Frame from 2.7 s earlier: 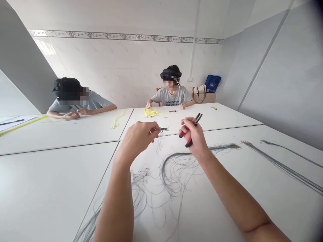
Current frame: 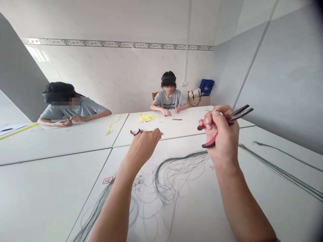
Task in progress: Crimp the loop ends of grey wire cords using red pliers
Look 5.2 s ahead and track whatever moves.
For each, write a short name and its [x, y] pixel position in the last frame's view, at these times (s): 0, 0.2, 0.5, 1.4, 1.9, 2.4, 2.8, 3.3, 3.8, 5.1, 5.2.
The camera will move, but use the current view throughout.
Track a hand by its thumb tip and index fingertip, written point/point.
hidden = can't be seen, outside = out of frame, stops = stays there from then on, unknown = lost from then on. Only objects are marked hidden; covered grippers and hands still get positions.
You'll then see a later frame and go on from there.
red and black pliers: [226, 124] [223, 122] [193, 133] [189, 129] [183, 134] [182, 134] [183, 137] [182, 137] stops
left hand: [159, 134]/[160, 142] [166, 147]/[173, 175] [127, 116]/[148, 111] [164, 130]/[166, 132] [163, 131]/[167, 134] [161, 131]/[164, 135] [160, 132]/[164, 134] [157, 129]/[160, 132] [161, 131]/[165, 136] stops
right hand: [212, 110]/[216, 117] [210, 110]/[214, 114] [181, 124]/[183, 130] [178, 131]/[180, 128] [182, 131]/[177, 133] [183, 132]/[178, 133] [179, 134]/[176, 137] stops

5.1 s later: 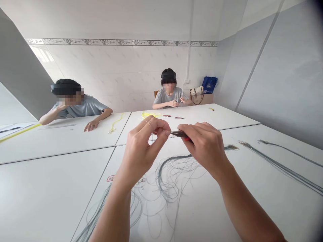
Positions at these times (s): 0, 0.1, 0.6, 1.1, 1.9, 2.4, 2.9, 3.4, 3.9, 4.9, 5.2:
red and black pliers: [183, 136] [183, 136] [182, 137] [182, 136] [224, 125] [231, 142] [240, 150] [238, 147] [223, 144] [226, 144] [239, 144]
thin grey wire cord: [171, 133] [170, 133] [166, 130] [166, 129] [158, 131] [190, 145] [194, 151] [192, 151] hidden hidden hidden
left hand: [164, 131]/[168, 135] [164, 131]/[168, 135] [160, 129]/[163, 131] [160, 127]/[163, 129] [154, 129]/[154, 133] [156, 149]/[156, 152] [164, 158]/[166, 160] [161, 154]/[165, 155] [158, 152]/[161, 153] [152, 147]/[154, 149] [149, 146]/[152, 148]
right hand: [185, 131]/[181, 134] [185, 130]/[181, 134] [183, 132]/[178, 135] [183, 132]/[177, 135] [216, 107]/[215, 112] [223, 132]/[228, 131] [235, 142]/[240, 145] [231, 147]/[233, 148] [219, 146]/[222, 145] [220, 145]/[223, 144] [230, 141]/[233, 141]

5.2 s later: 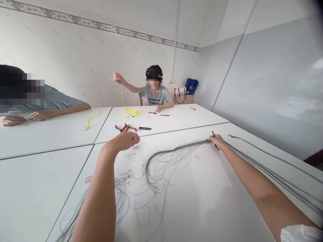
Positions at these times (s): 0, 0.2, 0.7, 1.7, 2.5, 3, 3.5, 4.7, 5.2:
red and black pliers: [215, 138] [217, 139] [211, 143] [155, 124] [157, 126] [185, 120] [186, 127] [155, 120] [146, 127]
thin grey wire cord: hidden hidden hidden [136, 131] [135, 128] [138, 123] [143, 130] [137, 131] [136, 135]
left hand: [136, 142]/[139, 144] [132, 143]/[135, 144] [140, 148]/[138, 144] [134, 125]/[134, 126] [128, 126]/[130, 127] [123, 127]/[124, 128] [126, 120]/[127, 121] [133, 123]/[138, 125] [129, 122]/[137, 113]
right hand: [208, 136]/[210, 136] [211, 135]/[212, 136] [205, 139]/[207, 143] [145, 129]/[146, 128] [147, 127]/[151, 129] [178, 117]/[182, 118] [176, 126]/[179, 126] [144, 119]/[147, 120] [139, 127]/[142, 130]

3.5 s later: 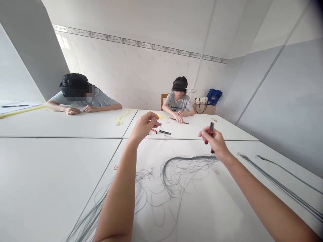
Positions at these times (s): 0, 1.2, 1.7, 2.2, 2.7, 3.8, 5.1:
red and black pliers: [210, 135] [182, 124] [174, 129] [172, 126] [171, 129] [188, 129] [175, 123]
thin grey wire cord: [169, 131] [165, 131] [165, 135] [163, 134] [161, 135] [160, 135] [161, 138]
left hand: [157, 120]/[158, 121] [163, 124]/[166, 126] [161, 122]/[168, 115] [164, 125]/[170, 118] [164, 128]/[171, 116] [156, 126]/[159, 131] [165, 127]/[166, 133]
right hand: [200, 132]/[203, 133] [173, 122]/[174, 123] [168, 127]/[170, 131] [167, 128]/[168, 128] [167, 128]/[167, 129] [178, 128]/[181, 130] [167, 124]/[170, 126]

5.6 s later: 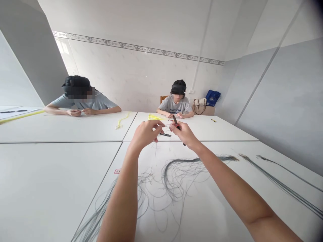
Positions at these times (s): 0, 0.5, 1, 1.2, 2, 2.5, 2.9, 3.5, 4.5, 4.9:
red and black pliers: [178, 126] [180, 131] [174, 156] [169, 154] [182, 152] [210, 146] [218, 143] [196, 109] [166, 154] [167, 150]
thin grey wire cord: [159, 141] [160, 142] [160, 144] [159, 143] [164, 140] [172, 130] [179, 134] [179, 133] [160, 142] [159, 140]
left hand: [162, 128]/[164, 130] [165, 126]/[164, 130] [163, 124]/[161, 127] [163, 124]/[161, 127] [158, 123]/[157, 125] [153, 121]/[154, 123] [140, 114]/[141, 116] [179, 134]/[178, 130] [150, 108]/[161, 117] [151, 109]/[162, 117]
right hand: [169, 124]/[171, 129] [173, 131]/[169, 129] [166, 150]/[167, 150] [161, 150]/[161, 148] [177, 143]/[174, 147] [206, 136]/[204, 141] [212, 135]/[213, 140] [188, 99]/[186, 108] [162, 144]/[159, 148] [162, 141]/[162, 144]

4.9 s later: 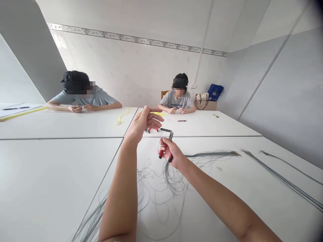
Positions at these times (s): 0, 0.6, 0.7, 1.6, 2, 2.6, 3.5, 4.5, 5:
red and black pliers: [167, 146] [208, 143] [211, 143] [175, 129] [177, 127] [179, 125] [177, 127] [183, 129] [184, 129]
thin grey wire cord: [159, 136] [173, 123] [173, 123] [164, 126] [167, 127] [166, 123] [165, 125] [172, 130] [175, 130]
left hand: [150, 104]/[161, 112] [144, 104]/[154, 107] [145, 105]/[155, 109] [164, 116]/[165, 124] [166, 127]/[165, 131] [163, 124]/[161, 128] [163, 125]/[162, 126] [172, 127]/[171, 129] [173, 127]/[173, 128]
right hand: [162, 137]/[163, 140] [203, 134]/[207, 140] [206, 134]/[210, 140] [165, 124]/[167, 128] [168, 119]/[171, 125] [170, 118]/[173, 124] [168, 123]/[170, 125] [174, 127]/[176, 131] [178, 127]/[178, 128]

